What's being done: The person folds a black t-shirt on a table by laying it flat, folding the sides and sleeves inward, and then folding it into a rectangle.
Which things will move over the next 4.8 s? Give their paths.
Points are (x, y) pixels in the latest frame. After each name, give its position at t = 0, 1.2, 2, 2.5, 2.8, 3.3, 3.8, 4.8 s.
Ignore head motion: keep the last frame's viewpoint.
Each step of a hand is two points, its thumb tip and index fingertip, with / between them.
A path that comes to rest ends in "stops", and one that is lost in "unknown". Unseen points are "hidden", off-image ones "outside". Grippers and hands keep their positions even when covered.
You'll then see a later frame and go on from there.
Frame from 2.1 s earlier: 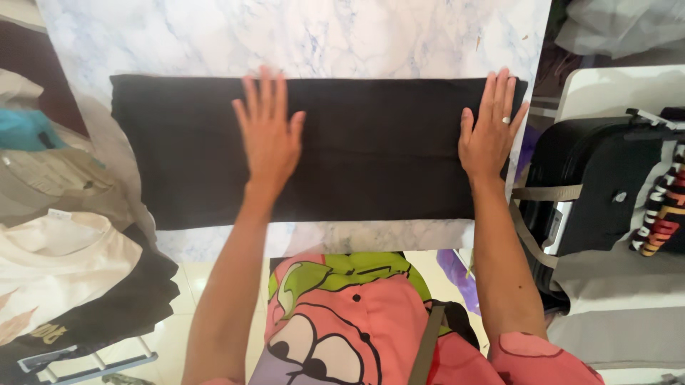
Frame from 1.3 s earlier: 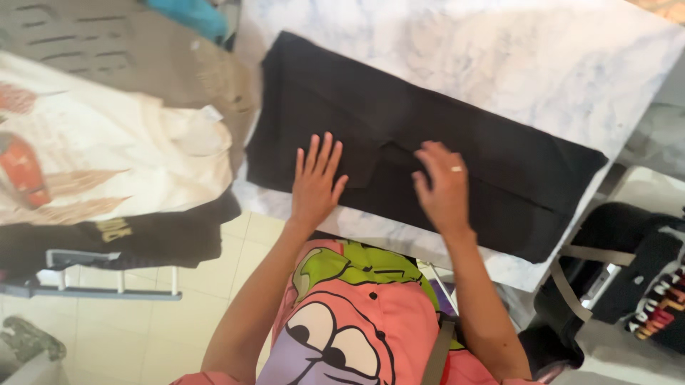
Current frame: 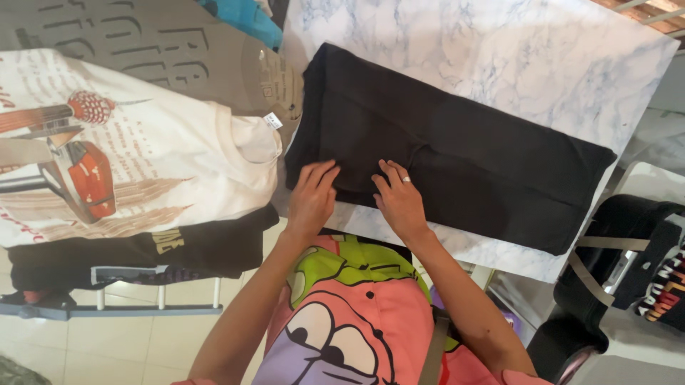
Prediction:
black t-shirt: (441, 153) (452, 156) (452, 154) (454, 157) (453, 157) (456, 160) (458, 160) (447, 156)
left hand: (330, 183)/(337, 165) (334, 205)/(335, 176) (326, 196)/(328, 173) (326, 194)/(330, 175) (332, 190)/(337, 167) (359, 93)/(350, 90) (348, 88)/(345, 88) (385, 122)/(377, 83)
right hand: (379, 197)/(375, 178) (398, 193)/(384, 174) (396, 191)/(399, 181) (404, 186)/(403, 179) (407, 168)/(410, 160) (424, 121)/(438, 107) (421, 126)/(430, 110) (397, 141)/(406, 106)

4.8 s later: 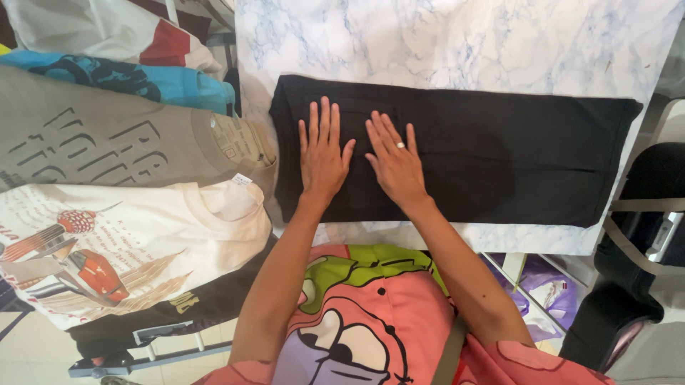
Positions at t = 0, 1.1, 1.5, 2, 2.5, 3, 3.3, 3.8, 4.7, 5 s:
left hand: (353, 140)/(334, 105) (351, 190)/(330, 160) (339, 213)/(319, 184) (329, 220)/(308, 194) (326, 221)/(303, 195) (328, 215)/(306, 190) (341, 199)/(320, 170) (315, 158)/(296, 139) (314, 110)/(304, 96) (371, 170)/(376, 144)
right hand: (369, 156)/(370, 121) (396, 157)/(406, 120) (400, 161)/(405, 126) (339, 174)/(330, 158) (333, 168)/(331, 168) (368, 174)/(362, 163) (384, 169)/(378, 164) (406, 181)/(401, 163) (449, 188)/(451, 167) (490, 176)/(495, 159)

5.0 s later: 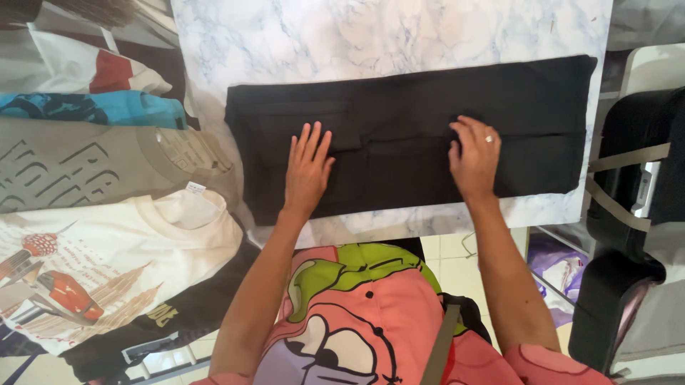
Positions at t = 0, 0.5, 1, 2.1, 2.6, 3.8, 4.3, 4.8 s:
black t-shirt: (409, 140) (409, 140) (409, 140) (424, 149) (429, 149) (380, 160) (367, 151) (367, 145)
left hand: (331, 159)/(328, 132) (307, 155)/(317, 131) (317, 165)/(334, 132) (485, 123)/(463, 88) (506, 128)/(489, 91) (432, 184)/(445, 171) (318, 197)/(341, 192) (335, 192)/(344, 201)
right hand: (454, 144)/(454, 126) (537, 127)/(534, 127) (549, 132)/(548, 131) (572, 131)/(601, 110) (582, 129)/(580, 133) (439, 146)/(429, 153) (391, 149)/(390, 141) (474, 270)/(479, 279)

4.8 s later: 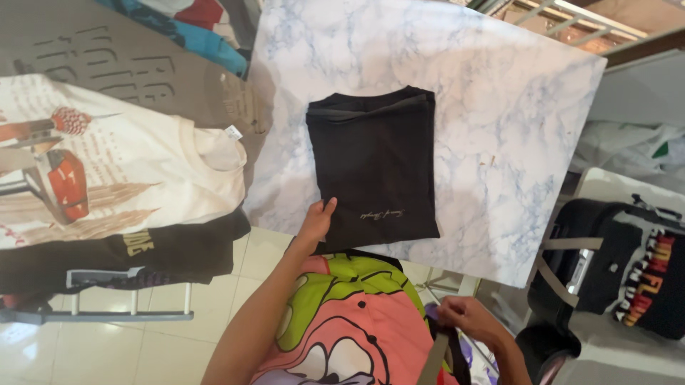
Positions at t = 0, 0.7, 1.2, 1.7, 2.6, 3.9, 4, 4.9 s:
left hand: (335, 199)/(339, 211) (318, 177)/(315, 179) (322, 151)/(309, 151) (318, 136)/(314, 138) (340, 81)/(333, 63) (371, 123)/(358, 88) (374, 122)/(361, 87) (377, 143)/(367, 109)
right hand: (439, 310)/(441, 322) (437, 255)/(433, 259) (421, 141)/(434, 139) (423, 142)/(428, 146) (434, 112)/(446, 108) (420, 143)/(433, 113) (419, 139)/(433, 112) (410, 146)/(421, 118)

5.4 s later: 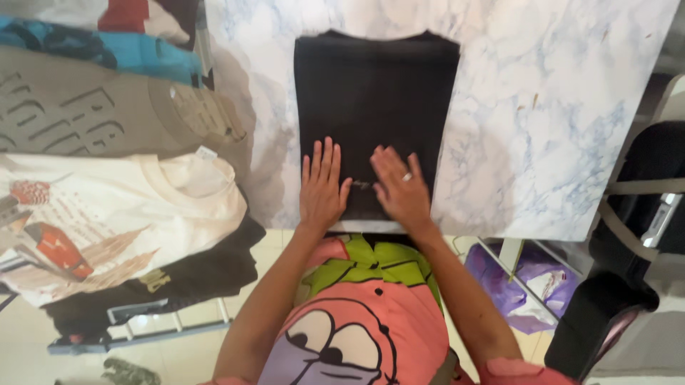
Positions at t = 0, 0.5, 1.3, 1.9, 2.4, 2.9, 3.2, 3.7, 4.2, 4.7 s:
black t-shirt: (374, 126) (374, 126) (374, 126) (372, 129) (368, 128) (363, 134) (363, 134) (363, 134) (366, 159) (376, 154)
left hand: (351, 179)/(338, 145) (360, 214)/(348, 178) (381, 225)/(367, 183) unknown
right hand: (376, 183)/(374, 153) (373, 216)/(369, 192) (435, 117)/(449, 91) (435, 65)/(445, 63) (429, 74)/(438, 72) (396, 125)/(400, 107) (397, 154)/(408, 121) (398, 240)/(391, 217) (416, 251)/(413, 240) (452, 181)/(453, 172)

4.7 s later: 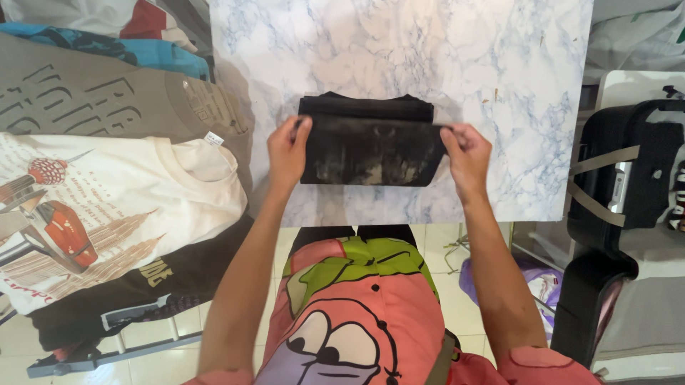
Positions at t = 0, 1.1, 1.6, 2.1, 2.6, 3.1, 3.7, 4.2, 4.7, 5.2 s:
left hand: (308, 126)/(308, 127) (310, 156)/(300, 159) (306, 154)/(301, 158) (309, 133)/(298, 134) (305, 114)/(299, 119) (314, 108)/(306, 113) (309, 117)/(308, 118) (312, 108)/(303, 107) (355, 132)/(349, 100) (352, 128)/(350, 96)
right hand: (440, 138)/(439, 132) (415, 156)/(417, 155) (420, 146)/(422, 148) (414, 140)/(421, 145) (420, 130)/(426, 130) (420, 134)/(425, 140) (420, 134)/(425, 140) (421, 133)/(429, 133) (369, 140)/(375, 107) (366, 134)/(369, 103)

